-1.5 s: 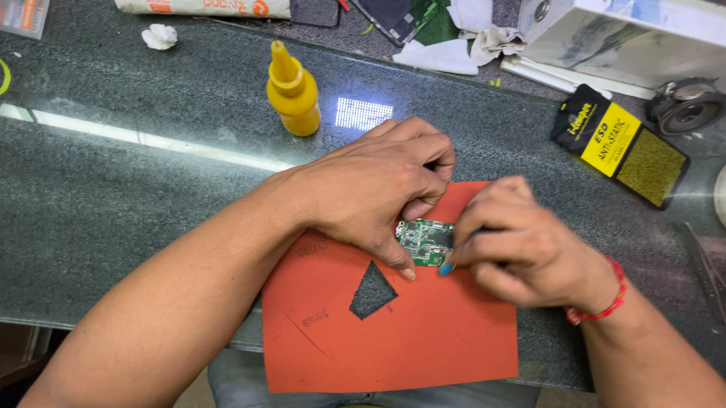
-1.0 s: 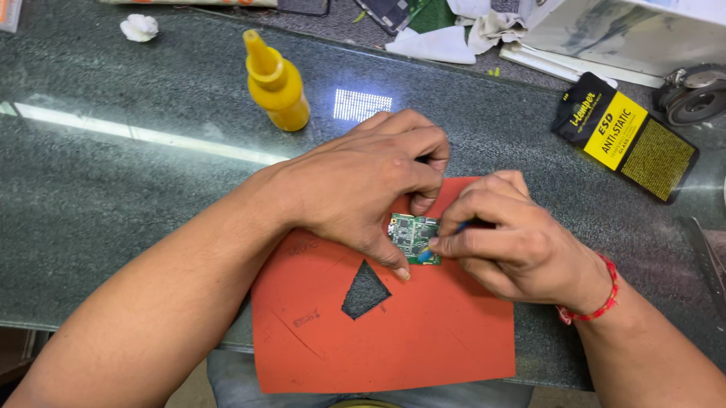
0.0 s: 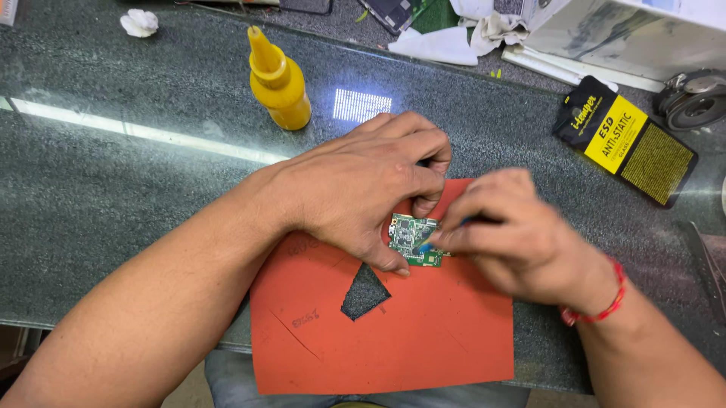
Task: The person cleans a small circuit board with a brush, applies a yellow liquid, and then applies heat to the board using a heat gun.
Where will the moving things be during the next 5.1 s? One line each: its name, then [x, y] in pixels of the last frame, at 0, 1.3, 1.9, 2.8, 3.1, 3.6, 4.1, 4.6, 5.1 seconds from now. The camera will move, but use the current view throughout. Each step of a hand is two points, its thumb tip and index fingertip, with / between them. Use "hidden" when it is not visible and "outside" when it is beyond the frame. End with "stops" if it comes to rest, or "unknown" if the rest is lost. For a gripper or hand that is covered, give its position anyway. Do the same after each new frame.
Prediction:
small blue-tipped brush: [445, 236] [464, 238] [458, 241] [467, 222] [459, 221] [471, 224] [474, 226] [487, 221] [494, 223]
small green circuit board: [421, 240] [424, 240] [423, 242] [428, 242] [430, 243] [428, 247] [427, 249] [433, 248] [435, 251]
left hand: [392, 270]/[404, 214] [394, 272]/[409, 217] [392, 273]/[412, 220] [397, 273]/[411, 215] [401, 277]/[408, 216] [397, 280]/[421, 224] [398, 280]/[414, 222] [404, 280]/[413, 223] [408, 285]/[417, 224]
right hand: [462, 246]/[445, 247] [480, 250]/[467, 251] [480, 251]/[465, 256] [483, 230]/[467, 231] [475, 229]/[456, 232] [488, 233]/[470, 233] [492, 239]/[475, 235] [495, 242]/[480, 240] [498, 239]/[485, 235]

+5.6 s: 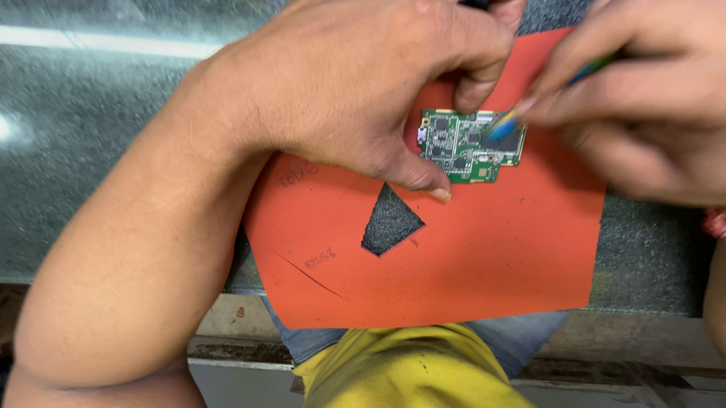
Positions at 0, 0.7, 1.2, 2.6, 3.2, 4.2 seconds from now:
small blue-tipped brush: [538, 105] [484, 152] [546, 103] [519, 165] [485, 134] [476, 147]
small green circuit board: [471, 144] [467, 153] [474, 152] hidden [464, 162] [443, 162]
left hand: [422, 189]/[436, 98] [435, 199]/[485, 78] [430, 196]/[448, 107] unknown
right hand: [547, 133]/[523, 128] [526, 169]/[496, 168] [551, 152]/[525, 149] [536, 170]/[517, 166] [515, 139]/[494, 142] [506, 153]/[471, 164]

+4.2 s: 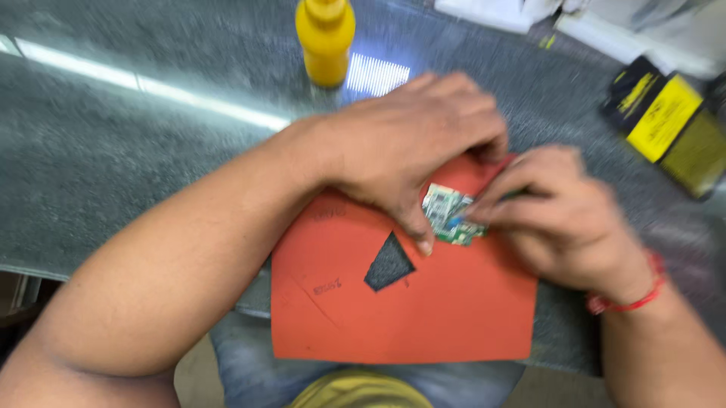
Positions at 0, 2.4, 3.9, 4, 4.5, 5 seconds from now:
small blue-tipped brush: [479, 209] [501, 208] [503, 204] [477, 227] [482, 229] [490, 203]
right hand: [498, 217]/[476, 219] [510, 220]/[499, 216] [513, 216]/[498, 212] [507, 229]/[489, 223] [498, 227]/[487, 229] [502, 219]/[482, 220]

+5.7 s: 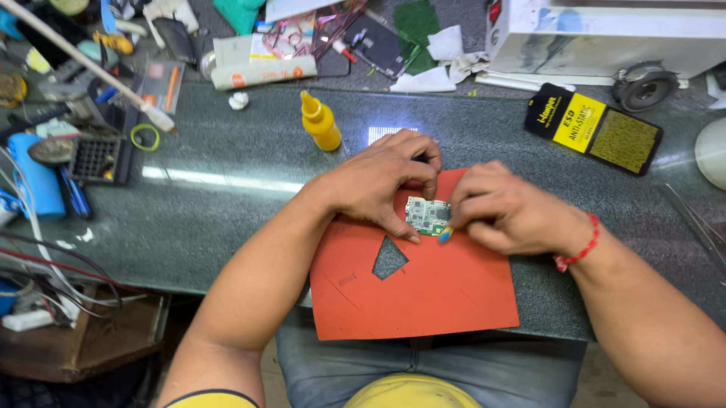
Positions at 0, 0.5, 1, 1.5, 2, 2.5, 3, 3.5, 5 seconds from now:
small blue-tipped brush: [454, 227] [447, 221] [453, 222] [457, 224] [462, 222] [453, 221] [458, 221] [467, 214] [441, 211]
small green circuit board: [430, 216] [426, 214] [427, 220] [432, 225] [436, 224] [435, 225] [434, 228] stops
left hand: [408, 246]/[420, 201] [409, 242]/[419, 198] [407, 245]/[418, 201] [411, 249]/[421, 204] [416, 251]/[424, 203] [413, 253]/[419, 206] [410, 254]/[421, 207] [413, 252]/[442, 186] [412, 258]/[455, 165]
right hand: [476, 223]/[466, 223] [472, 226]/[459, 225] [476, 225]/[464, 224] [481, 228]/[468, 228] [484, 227]/[473, 226] [476, 227]/[463, 226] [474, 228]/[466, 228] [479, 216]/[463, 214] [452, 220]/[438, 219]

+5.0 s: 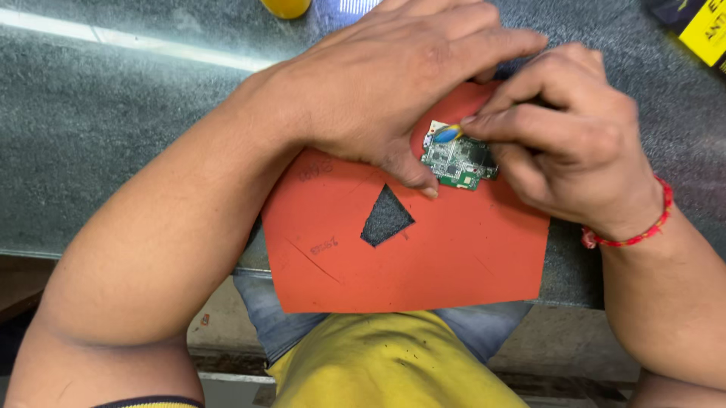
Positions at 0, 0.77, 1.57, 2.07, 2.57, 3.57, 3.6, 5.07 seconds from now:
small blue-tipped brush: [476, 124] [481, 169] [502, 158] [502, 159] [509, 138] [515, 124] [507, 132] [519, 124]
left hand: [418, 189]/[533, 43] [408, 198]/[507, 86] [416, 194]/[452, 100] [418, 200]/[449, 114] [413, 195]/[445, 117] [410, 191]/[436, 113] stops
right hand: [489, 138]/[473, 138] [502, 183]/[492, 188] [517, 166]/[509, 169] [528, 158]/[516, 159] [523, 147]/[508, 148] [539, 131]/[520, 132] [526, 148]/[510, 151] [536, 138]/[522, 138]

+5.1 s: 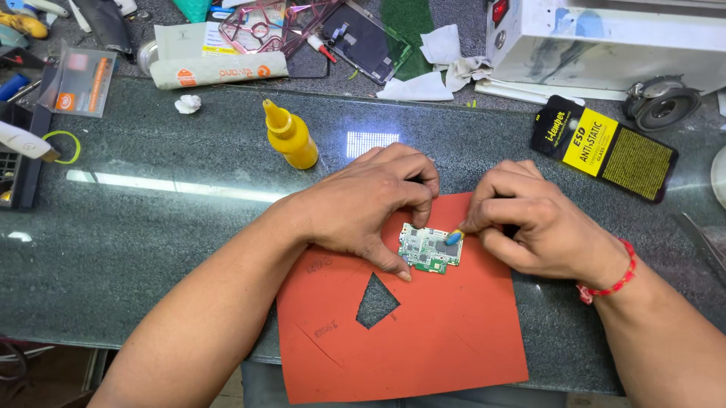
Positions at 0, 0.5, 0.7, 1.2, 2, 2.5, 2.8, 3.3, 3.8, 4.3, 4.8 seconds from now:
small blue-tipped brush: [468, 226] [469, 226] [458, 234] [462, 234] [452, 234] [453, 238] [465, 213] [468, 237] [465, 242] [464, 257] [461, 267]
left hand: [398, 279]/[407, 224] [403, 279]/[408, 225] [402, 280]/[408, 225] [402, 279]/[412, 222] [403, 280]/[411, 219] [403, 285]/[410, 226] [405, 282]/[411, 225] [407, 284]/[410, 226] [405, 284]/[421, 229] stops
right hand: [483, 234]/[472, 235] [482, 237]/[474, 236] [477, 247]/[467, 243] [480, 247]/[475, 242] [476, 249]/[460, 244] [477, 251]/[457, 255] [482, 225]/[467, 225] [486, 248]/[476, 252] [490, 252]/[480, 253] [486, 268]/[478, 271] [482, 280]/[471, 282]

